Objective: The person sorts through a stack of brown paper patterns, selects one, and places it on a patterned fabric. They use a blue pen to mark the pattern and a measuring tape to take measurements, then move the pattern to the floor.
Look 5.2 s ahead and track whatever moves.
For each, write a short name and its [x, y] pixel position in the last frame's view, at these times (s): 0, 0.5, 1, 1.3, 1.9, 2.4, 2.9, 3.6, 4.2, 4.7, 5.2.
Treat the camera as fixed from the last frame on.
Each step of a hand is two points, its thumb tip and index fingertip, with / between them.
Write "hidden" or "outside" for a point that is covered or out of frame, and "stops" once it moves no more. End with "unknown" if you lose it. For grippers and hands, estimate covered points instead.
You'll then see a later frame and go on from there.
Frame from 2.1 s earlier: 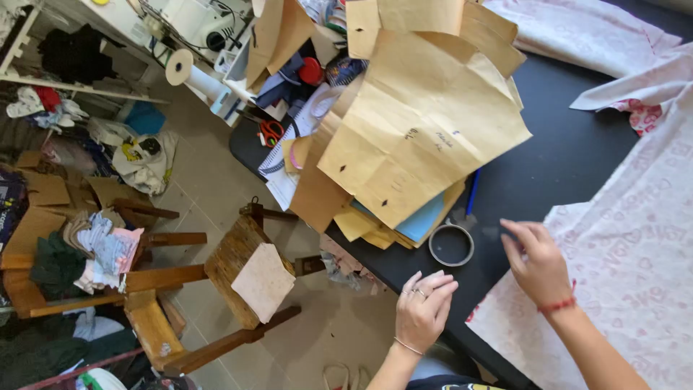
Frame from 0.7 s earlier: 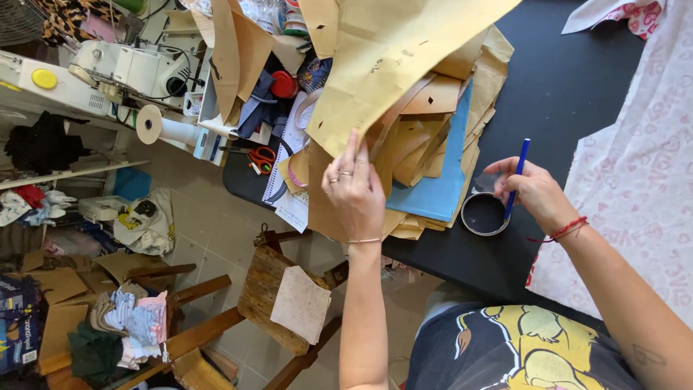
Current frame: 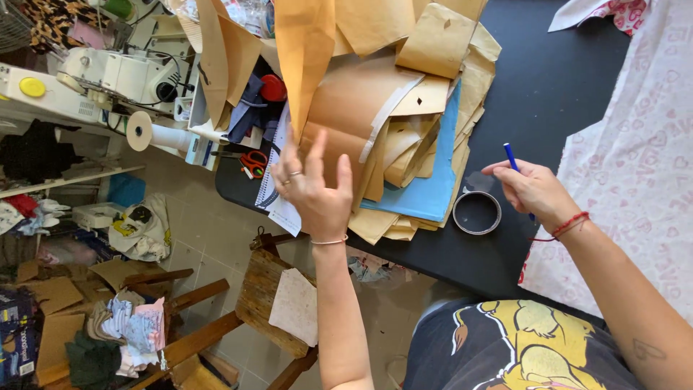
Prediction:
blue pen: [516, 177] [473, 201] [500, 159] [483, 188] [489, 180] [472, 160] [440, 161] [453, 142] [440, 144] [652, 209] [564, 189]
roll of tape: [476, 212] [472, 214] [526, 143] [536, 146] stops
brown paper sleeve pattern: [305, 54] [380, 114] [364, 109] [376, 113] [325, 88] [329, 94] [326, 90] [338, 97] [344, 85] [348, 95] [343, 96]
bunch of paper patterns with blue sheet: [417, 163] [417, 163] [425, 151] [440, 177] [389, 114] [391, 121] [386, 113] [406, 120] [419, 113] [437, 116] [406, 128]
bundle of folded brown paper patterns: [468, 130] [468, 130] [468, 130] [468, 130] [468, 130] [468, 130] [438, 145] [434, 154] [448, 144] [609, 158] [525, 163]
left hand: [343, 154]/[323, 134] [416, 220]/[436, 190] [391, 170]/[391, 170] [394, 194]/[417, 167] [353, 158]/[350, 149] [360, 153]/[355, 149] [355, 150]/[349, 147] [368, 159]/[363, 154] [372, 161]/[368, 156] [378, 169]/[372, 164] [367, 166]/[360, 167]
right hand: [498, 169]/[483, 176] [461, 232]/[465, 197] [487, 166]/[492, 154] [466, 191]/[457, 175] [471, 180]/[468, 163] [452, 167]/[451, 155] [424, 168]/[424, 153] [434, 157]/[444, 159] [431, 161]/[432, 157] [607, 209]/[598, 200] [545, 195]/[545, 182]

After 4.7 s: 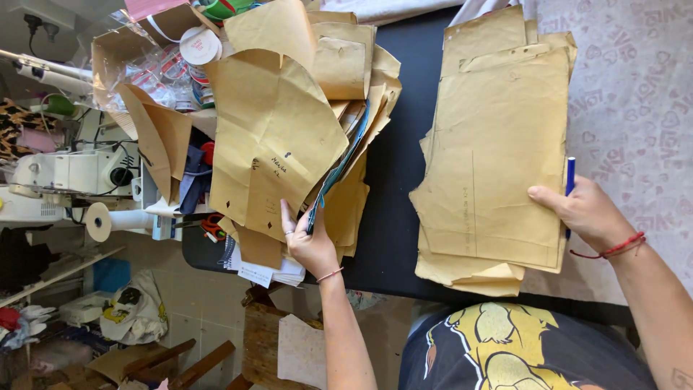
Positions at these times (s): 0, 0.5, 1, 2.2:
blue pen: [570, 184] [494, 182] [395, 205] [386, 178]
bunch of paper patterns with blue sheet: [346, 152] [323, 165] [320, 170] [325, 167]
bundle of folded brown paper patterns: [496, 157] [430, 178] [423, 197] [423, 197]
right hand: [532, 193]/[524, 186] [478, 193]/[477, 179] [372, 192]/[377, 198] [369, 180]/[380, 181]

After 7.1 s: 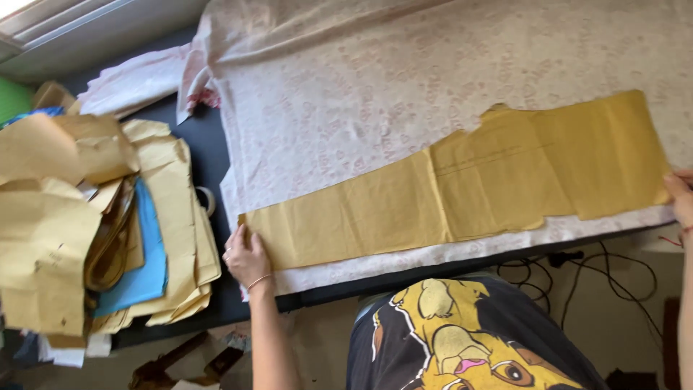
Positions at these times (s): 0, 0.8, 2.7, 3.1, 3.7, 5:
blue pen: hidden outside hidden [314, 180] [224, 231] [265, 196]
long brown paper trouser pattern: [455, 184] [446, 192] [436, 192] [462, 182] stops
left hand: [253, 238]/[243, 226] [250, 233]/[240, 222] [282, 220]/[242, 216] [282, 223]/[243, 216] [282, 227]/[261, 222] [287, 230]/[239, 212]

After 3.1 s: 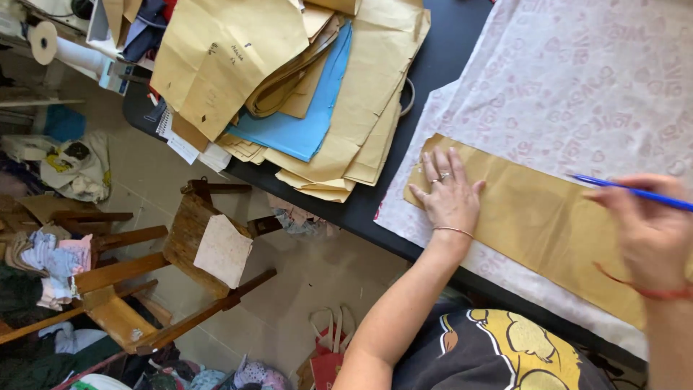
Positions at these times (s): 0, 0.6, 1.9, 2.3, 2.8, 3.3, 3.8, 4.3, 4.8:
blue pen: [633, 193] [427, 155] [509, 154] outside outside outside outside outside outside
left hand: [483, 187]/[452, 152] [473, 189]/[449, 166] [484, 198]/[450, 144] [489, 200]/[456, 148] outside outside outside outside outside
right hand: [573, 188]/[583, 175] [417, 160]/[416, 160] [495, 149]/[493, 146] [690, 220]/[684, 216] outside outside outside outside outside

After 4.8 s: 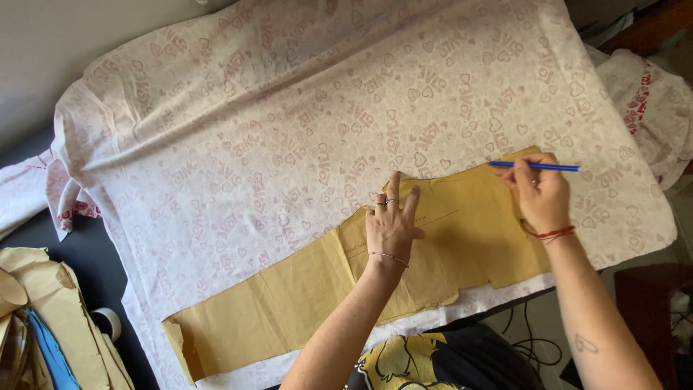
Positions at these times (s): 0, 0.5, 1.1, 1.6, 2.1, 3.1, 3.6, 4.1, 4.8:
blue pen: [534, 166] [600, 214] [556, 284] [655, 277] [418, 313] [375, 302] [236, 341] outside [377, 329]
left hand: [420, 239]/[414, 190] [469, 244]/[481, 235] [540, 263]/[569, 254] [499, 262]/[525, 257] [390, 304]/[384, 300] [250, 342]/[246, 333] [158, 381]/[162, 380] [167, 379]/[173, 372] [163, 379]/[169, 376]
right hand: [515, 163]/[515, 164] [579, 212]/[577, 210] [549, 282]/[545, 279] [626, 268]/[629, 267] [407, 325]/[404, 323] [364, 309]/[362, 312] [232, 353]/[230, 348] outside [370, 339]/[366, 339]

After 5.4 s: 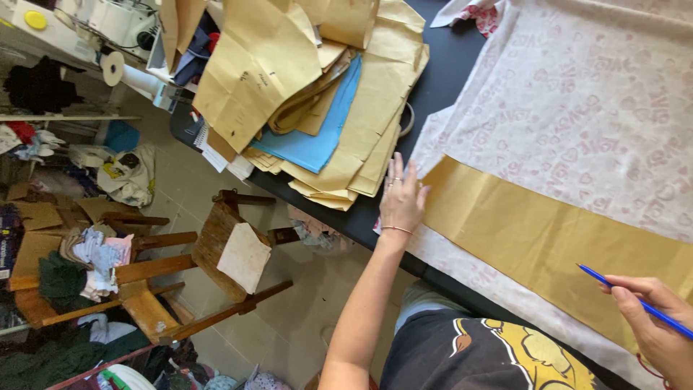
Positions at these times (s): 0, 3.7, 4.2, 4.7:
blue pen: [637, 301] hidden [493, 170] [439, 72]
pink and orange measuring tape: hidden [199, 53] outside outside
left hand: [427, 190]/[413, 162] [187, 61]/[189, 66] outside unknown

